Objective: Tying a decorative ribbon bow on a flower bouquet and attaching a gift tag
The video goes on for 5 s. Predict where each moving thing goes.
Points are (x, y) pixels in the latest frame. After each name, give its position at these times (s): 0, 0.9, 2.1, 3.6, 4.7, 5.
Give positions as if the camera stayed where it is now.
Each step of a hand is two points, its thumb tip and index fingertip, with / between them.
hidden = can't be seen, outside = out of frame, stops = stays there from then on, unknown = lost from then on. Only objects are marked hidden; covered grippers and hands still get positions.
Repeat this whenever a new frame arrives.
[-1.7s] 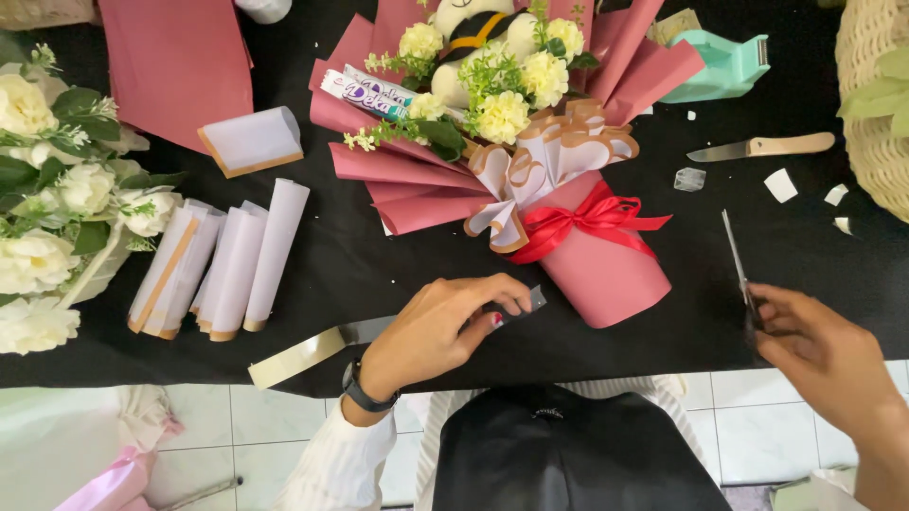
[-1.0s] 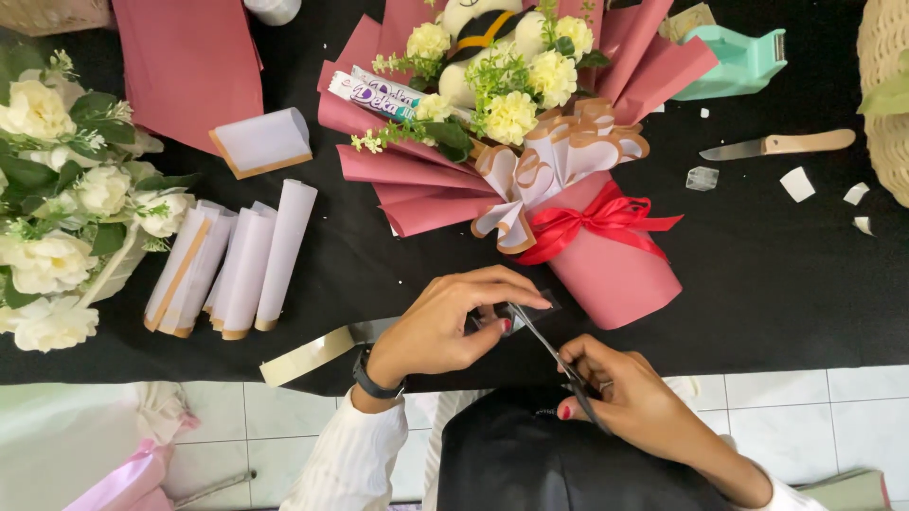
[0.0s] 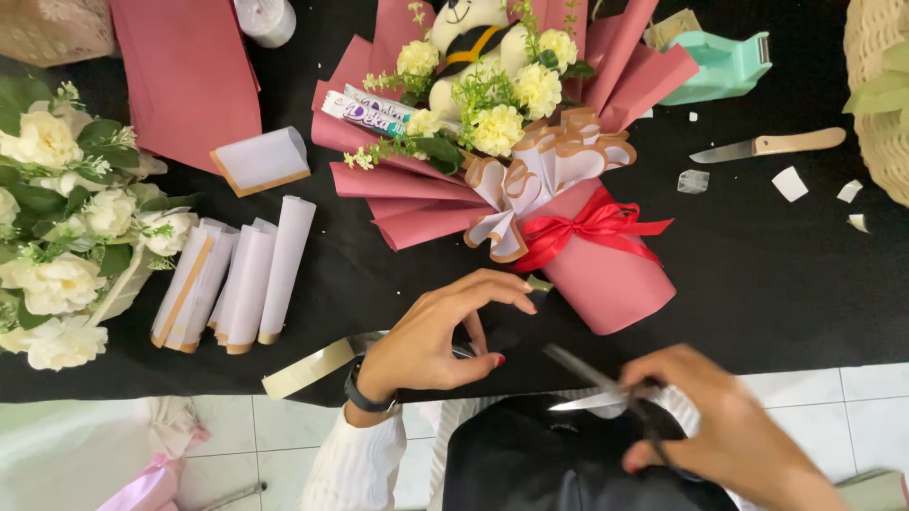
black-handled scissors: (622, 397) (745, 227) stops
pink-wrapped teddy bear bouquet: (506, 153) (506, 153) (506, 153) (488, 148) (519, 127) (501, 129)
red satin ribbon: (575, 227) (575, 227) (575, 227) (594, 228) (570, 211) (542, 207)
small strip of clear tape: (540, 285) (562, 312) (693, 145) (658, 150) (641, 283) hidden
left hand: (493, 357)/(530, 316) (511, 369)/(557, 299) (574, 307)/(556, 300) (607, 252)/(591, 212) (499, 277)/(497, 254) (480, 269)/(495, 237)
right hand: (622, 465)/(627, 390) (580, 323)/(581, 323) (677, 204)/(704, 158) (647, 215)/(618, 185) (610, 277)/(595, 266) (568, 260)/(574, 265)

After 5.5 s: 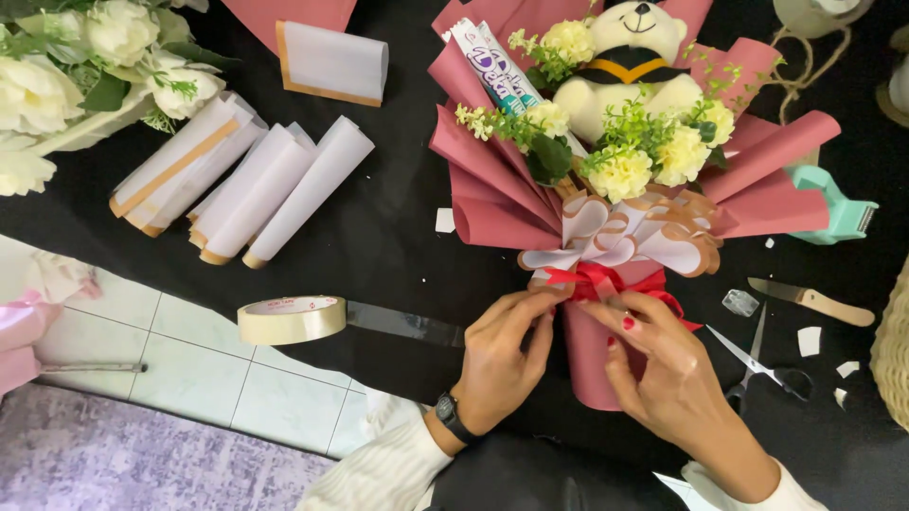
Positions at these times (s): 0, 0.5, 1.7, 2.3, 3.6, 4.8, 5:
red satin ribbon: (604, 281) (604, 281) (651, 292) (651, 293) (658, 289) (639, 297) (640, 296)
small strip of clear tape: hidden hidden (744, 278) (713, 255) hidden (681, 335) (696, 325)
left hand: (547, 311)/(562, 298) (541, 322)/(559, 282) (589, 318)/(612, 309) (625, 344)/(631, 335) (615, 329)/(636, 310) (606, 356)/(651, 338) (625, 360)/(654, 339)
right hand: (614, 339)/(623, 311) (611, 339)/(590, 305) (690, 322)/(753, 294) (683, 274)/(699, 272) (673, 280)/(684, 263) (596, 390)/(674, 365) (614, 381)/(686, 356)

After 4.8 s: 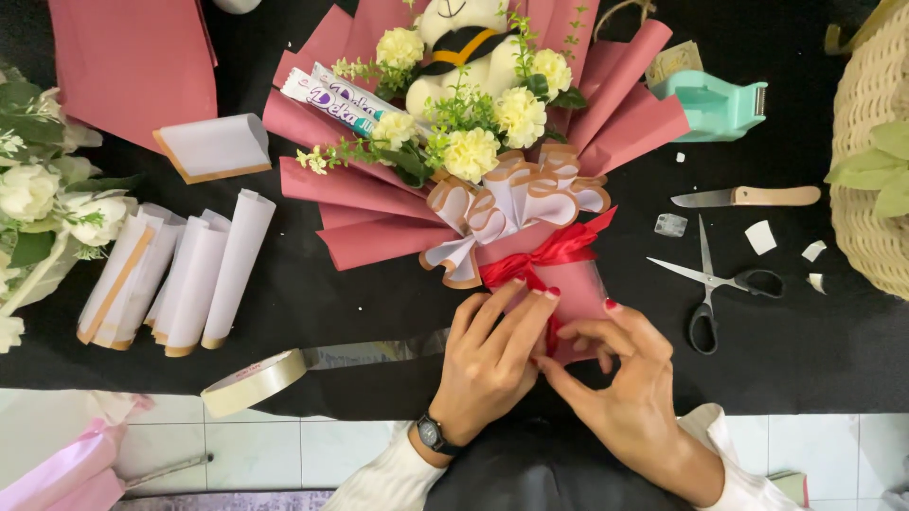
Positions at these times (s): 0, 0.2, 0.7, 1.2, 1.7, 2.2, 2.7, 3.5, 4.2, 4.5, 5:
small strip of clear tape: (601, 281) (612, 266) (631, 292) (627, 299) (624, 306) (563, 330) (558, 333) (565, 326) stops
left hand: (519, 328)/(551, 297) (537, 326)/(550, 298) (532, 332)/(551, 307) (532, 332)/(559, 315) (530, 319)/(553, 288) (522, 340)/(534, 271) (542, 324)/(532, 270) (542, 319)/(553, 293) (545, 332)/(566, 307) (545, 331)/(567, 313) (538, 338)/(555, 324)
right hand: (542, 359)/(600, 312) (556, 345)/(610, 299) (597, 334)/(597, 326) (590, 355)/(601, 387) (649, 388)/(660, 323) (580, 341)/(569, 329) (570, 338)/(560, 321) (599, 338)/(574, 330) (605, 335)/(585, 324) (604, 335)/(587, 325) (620, 334)/(602, 325)

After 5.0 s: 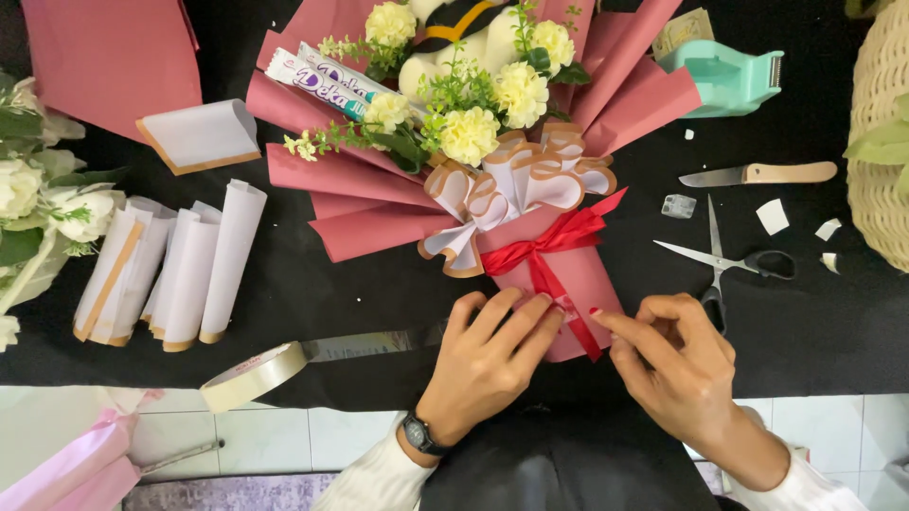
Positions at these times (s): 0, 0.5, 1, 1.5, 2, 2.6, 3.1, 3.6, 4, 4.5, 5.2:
black-handled scissors: (719, 263) (719, 263) (719, 263) (694, 305) (540, 420) (500, 387) (515, 392) (710, 262) (710, 262) (710, 262) (711, 289)
left hand: (539, 329)/(557, 313) (544, 342)/(558, 318) (460, 332)/(486, 303) (471, 325)/(486, 319) (471, 336)/(499, 316) (475, 335)/(511, 308) (487, 337)/(510, 307) (477, 339)/(511, 302) (463, 347)/(501, 296) (457, 349)/(498, 328) (467, 355)/(493, 355)
right hand: (624, 321)/(605, 313) (640, 317)/(637, 326) (733, 310)/(746, 268) (705, 344)/(721, 293) (527, 473)/(550, 427) (474, 420)/(505, 384) (487, 455)/(529, 387) (715, 351)/(753, 263) (494, 382)/(497, 354) (494, 368)/(493, 358) (722, 328)/(739, 272)

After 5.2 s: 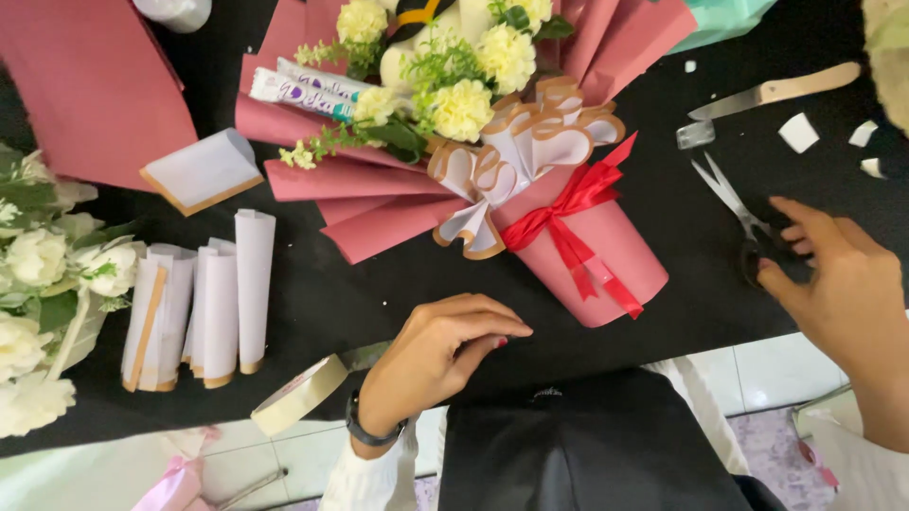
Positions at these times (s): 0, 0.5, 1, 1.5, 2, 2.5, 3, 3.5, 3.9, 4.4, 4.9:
black-handled scissors: (748, 223) (605, 407) (554, 380) (546, 377) (795, 245) (711, 317) (770, 255) (782, 198) stops
left hand: (503, 337)/(530, 332) (501, 337)/(529, 335) (504, 349)/(532, 337) (503, 351)/(521, 308) (498, 354)/(520, 297) (604, 314)/(594, 273) (654, 276)/(651, 283) (637, 289)/(650, 287) (622, 299)/(628, 264) (599, 303)/(603, 275) (598, 302)/(601, 274)
right hand: (768, 263)/(776, 200) (601, 461)/(607, 418) (535, 429)/(550, 380) (531, 431)/(550, 384) (740, 295)/(816, 236) (718, 324)/(736, 299) (745, 302)/(797, 243) (719, 286)/(704, 262) (666, 266)/(663, 265) (628, 278)/(627, 274) (625, 268)/(622, 268)

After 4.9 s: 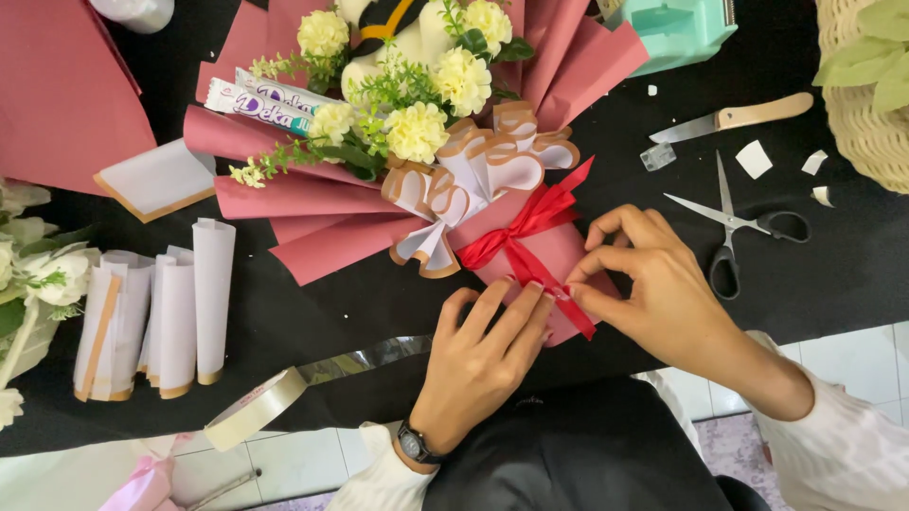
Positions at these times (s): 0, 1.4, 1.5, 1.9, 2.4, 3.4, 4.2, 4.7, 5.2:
black-handled scissors: (730, 221) (730, 221) (736, 228) (757, 251) (501, 417) (454, 400) (720, 220) (683, 263) (683, 263)
roll of clear tape: (256, 407) (248, 411) (246, 410) (243, 418) (246, 424) (248, 421) (238, 422) (240, 421) (250, 420)
left hand: (544, 322)/(548, 295) (412, 351)/(415, 318) (438, 342)/(433, 311) (435, 346)/(441, 347) (444, 346)/(446, 341) (444, 346)/(449, 345) (408, 345)/(427, 335) (399, 383)/(425, 355) (417, 395)/(431, 343)
right hand: (574, 288)/(572, 288) (745, 250)/(753, 192) unknown

